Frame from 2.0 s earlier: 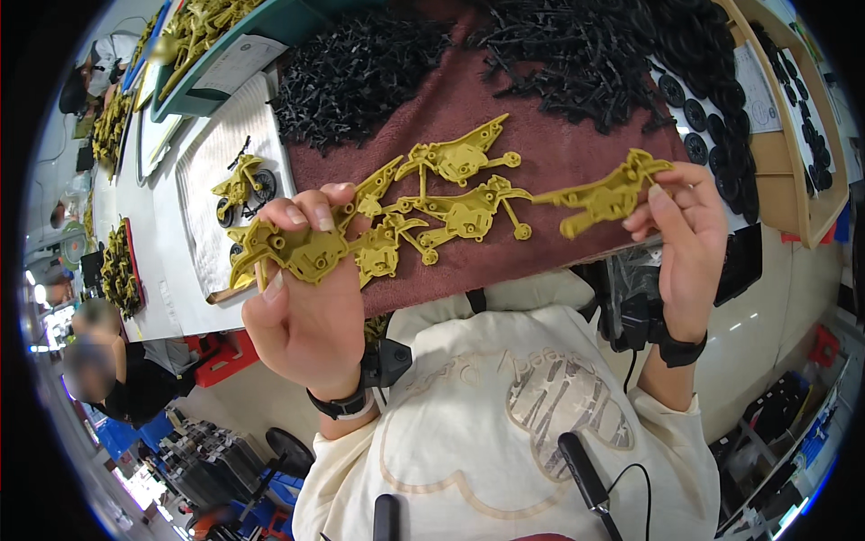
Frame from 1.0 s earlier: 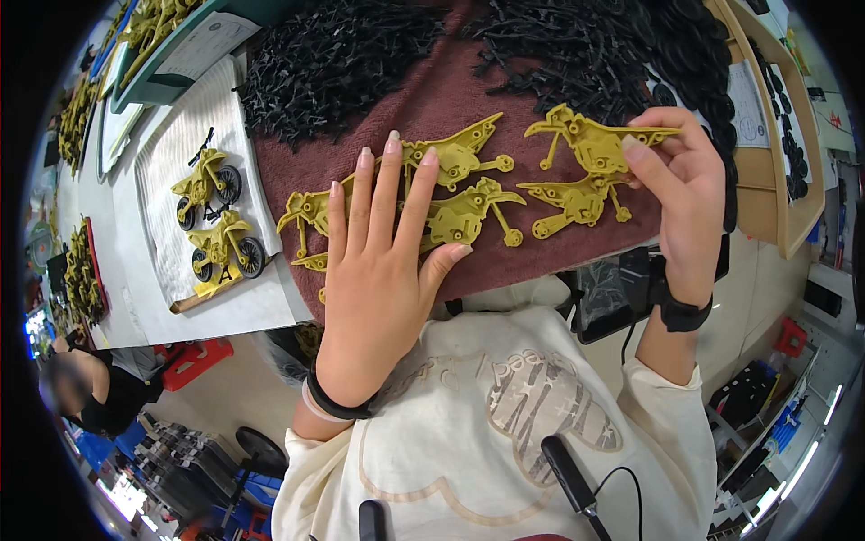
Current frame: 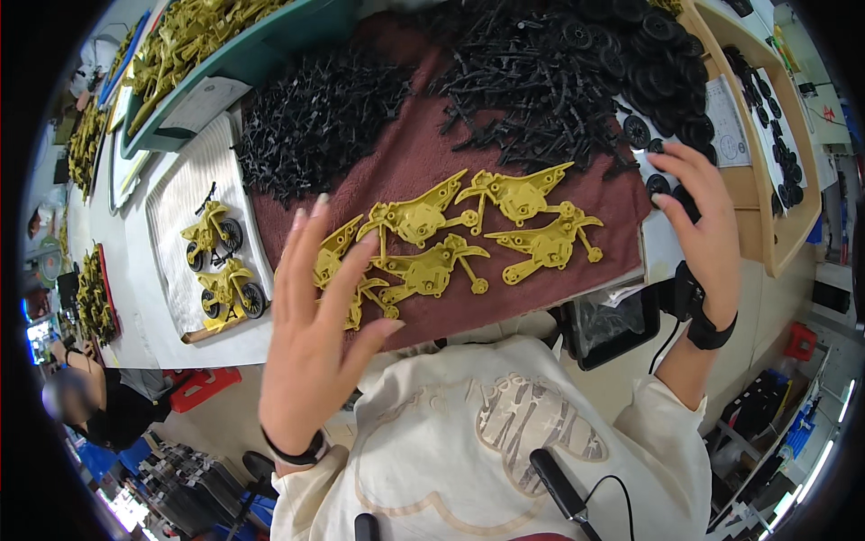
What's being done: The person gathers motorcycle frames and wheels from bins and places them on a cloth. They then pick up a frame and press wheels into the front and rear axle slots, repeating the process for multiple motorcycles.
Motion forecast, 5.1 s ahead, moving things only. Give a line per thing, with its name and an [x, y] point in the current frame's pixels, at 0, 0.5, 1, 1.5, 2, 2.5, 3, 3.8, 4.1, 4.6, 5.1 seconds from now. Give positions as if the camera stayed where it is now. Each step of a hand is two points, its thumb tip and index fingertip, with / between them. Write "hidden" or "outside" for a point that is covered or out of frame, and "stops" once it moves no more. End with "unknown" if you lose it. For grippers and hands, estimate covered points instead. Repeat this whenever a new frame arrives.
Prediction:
black spoked toy wheel: [658, 187] [663, 202] [662, 217] [603, 255] [598, 245] stops
black spoked toy wheel: hidden hidden hidden hidden [492, 296] [487, 289] [509, 286] [516, 276] stops
black spoked toy wheel: [635, 130] [635, 130] [635, 130] [635, 130] [635, 130] [635, 130] [635, 130] [635, 130] [624, 124] [591, 109] [381, 321]
black spoked toy wheel: [659, 164] [659, 164] [659, 164] [659, 164] [659, 164] [659, 164] [659, 164] [656, 166] [663, 196] [688, 226] [489, 286]
left hand: [376, 319]/[366, 238] [480, 196]/[510, 144] [601, 70]/[600, 48] [628, 95]/[623, 67] [499, 336]/[495, 273] [490, 321]/[489, 266] [506, 313]/[508, 260] [573, 198]/[590, 174] [641, 143]/[647, 118] [594, 151]/[595, 87] [386, 345]/[382, 302]
right hand: [662, 198]/[661, 160] [662, 215]/[663, 182] [653, 238]/[654, 199] [598, 279]/[608, 241] [595, 269]/[605, 234] [598, 270]/[605, 233] [590, 267]/[599, 230] [662, 210]/[656, 174] [663, 211]/[661, 188] [684, 262]/[698, 223] [503, 307]/[480, 274]

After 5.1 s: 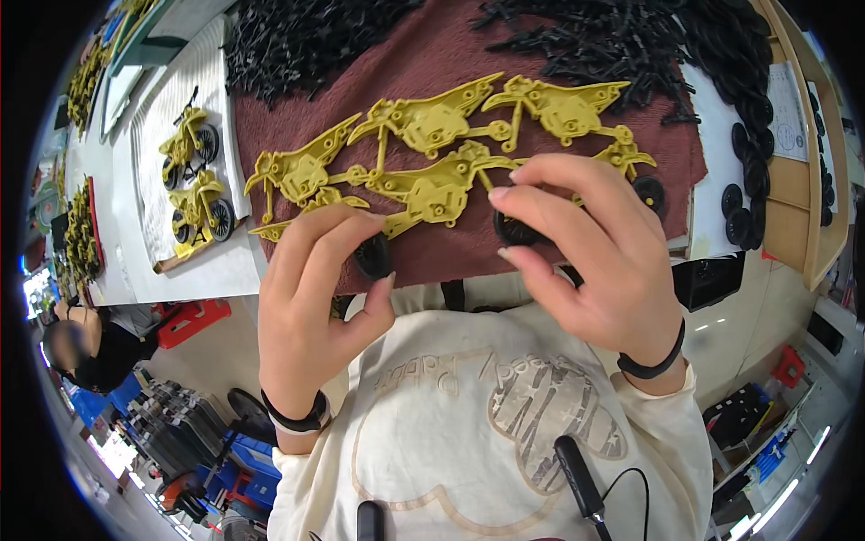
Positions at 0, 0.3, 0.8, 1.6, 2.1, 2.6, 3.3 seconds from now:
yellow motorcycle frame half: [435, 191] [435, 191] [435, 191] [435, 191] [425, 205] [405, 214] [412, 232]
yellow motorcycle frame half: [314, 208] [314, 208] [314, 208] [314, 208] [309, 235] stops
black spoked toy wheel: [372, 253] [366, 251] [368, 241] [398, 248] [375, 248] [372, 249] [394, 263]
left hand: [374, 284]/[375, 227] [356, 280]/[355, 223] [360, 269]/[346, 214] [403, 279]/[387, 225] [329, 256]/[310, 218] [322, 254]/[307, 216] [333, 257]/[326, 218]
right hand: [529, 254]/[511, 202] [515, 253]/[506, 200] [521, 271]/[517, 229] [524, 270]/[519, 227] [440, 302]/[398, 273] [444, 283]/[391, 231] [449, 264]/[406, 225]

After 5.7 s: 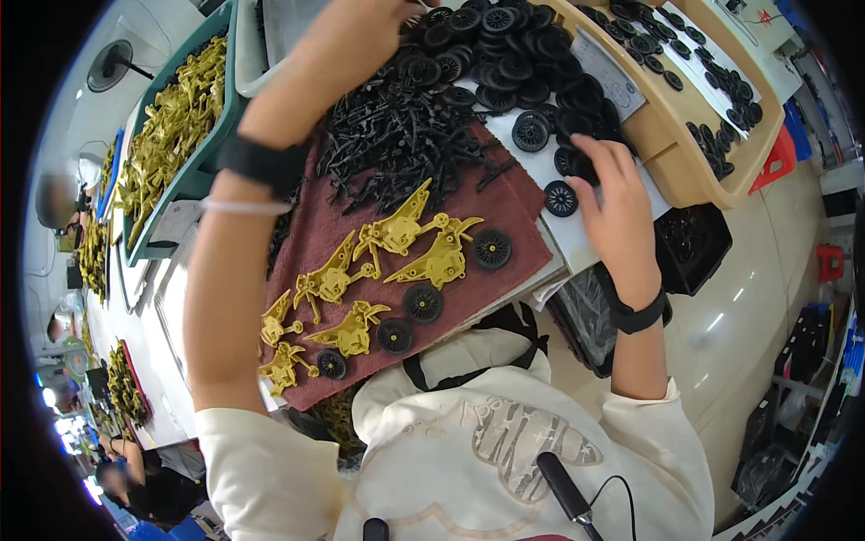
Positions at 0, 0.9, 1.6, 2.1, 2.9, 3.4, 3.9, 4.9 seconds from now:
black spoked toy wheel: hidden [269, 430] [274, 394] stops
black spoked toy wheel: [561, 199] [327, 357] [320, 369] [313, 370] [307, 374] stops
black toy handlebar: hidden hidden hidden hidden hidden hidden [417, 137] [434, 258]
left hand: [399, 16]/[412, 2] [260, 441]/[289, 413] [301, 397]/[264, 381] [304, 396]/[272, 377] [246, 412]/[221, 380] [246, 196]/[248, 177] [266, 217]/[255, 200] [226, 329]/[222, 321]
right hand: [581, 181]/[583, 145] [344, 368]/[304, 345] [345, 384]/[318, 363] [344, 389]/[311, 367] [510, 204]/[472, 177] [453, 131]/[432, 132] [424, 144]/[416, 126] [436, 275]/[420, 260]

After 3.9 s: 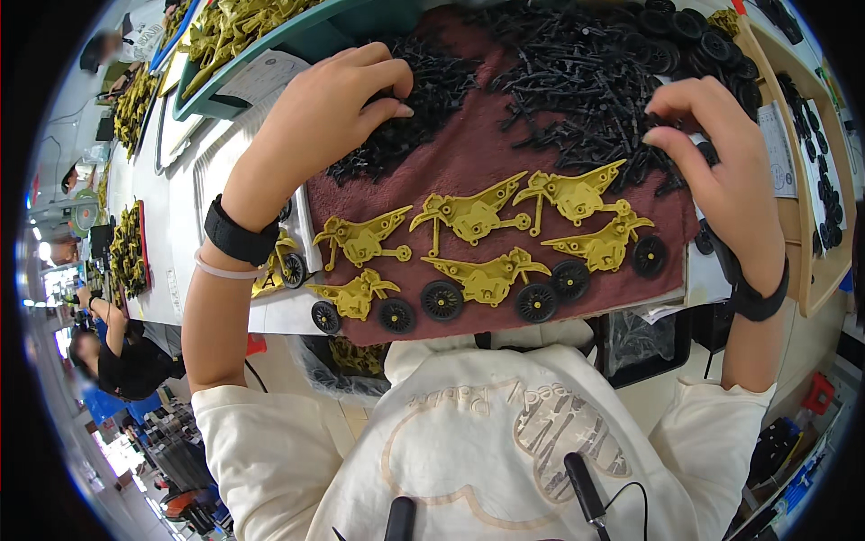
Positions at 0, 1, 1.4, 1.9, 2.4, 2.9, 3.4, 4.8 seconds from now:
black toy handlebar: [654, 123] [618, 248] [533, 280] [533, 295] [543, 291] [565, 294] [570, 292] [603, 248]
small black toy kickstand: hidden hidden hidden hidden [469, 337] [490, 346] [489, 316] hidden
left hand: [401, 110]/[394, 84] [312, 235]/[312, 223] [395, 334]/[377, 317] [447, 376]/[452, 362] [458, 338]/[455, 335] [473, 336]/[477, 332] [489, 326]/[470, 341] [483, 335]/[480, 334]
right hand: [656, 133]/[662, 114] [607, 263]/[603, 243] [544, 291]/[533, 274] [547, 302]/[536, 287] [549, 297]/[541, 282] [582, 296]/[558, 283] [584, 295]/[561, 278] [760, 212]/[765, 196]

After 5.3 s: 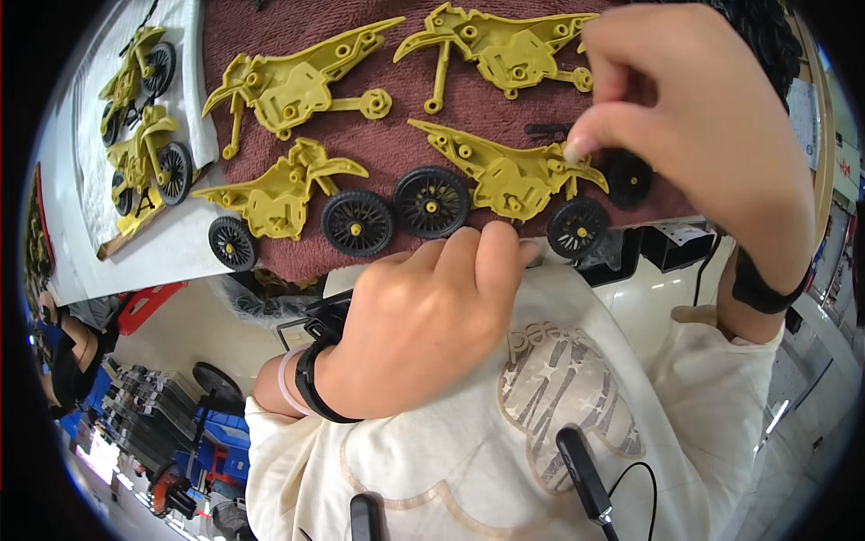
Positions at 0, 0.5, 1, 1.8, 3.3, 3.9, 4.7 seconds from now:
yellow motorcycle frame half: [515, 181] [515, 181] [552, 141] [529, 154] [558, 193] [585, 256] [579, 216]
yellow motorcycle frame half: [516, 54] outside [723, 172] [593, 180] [551, 216] [562, 264] [576, 223]
black spoked toy wheel: [577, 229] [577, 229] [577, 229] hidden hidden hidden [619, 174]
black toy handlebar: [557, 131] [578, 91] [578, 91] [578, 91] [643, 186] [685, 274] hidden
small black toy kickstand: hidden [527, 237] hidden hidden hidden hidden [486, 227]
left hand: [509, 256]/[495, 248] [487, 286]/[484, 253] [538, 232]/[555, 172] [545, 257]/[574, 152] [525, 260]/[510, 172] [543, 310]/[500, 216] [523, 259]/[504, 195]
right hand: [520, 83]/[574, 36] [589, 63]/outside [704, 342]/[753, 200] [622, 209]/[619, 141] [588, 257]/[733, 139] [603, 312]/[646, 215] [543, 257]/[562, 155]

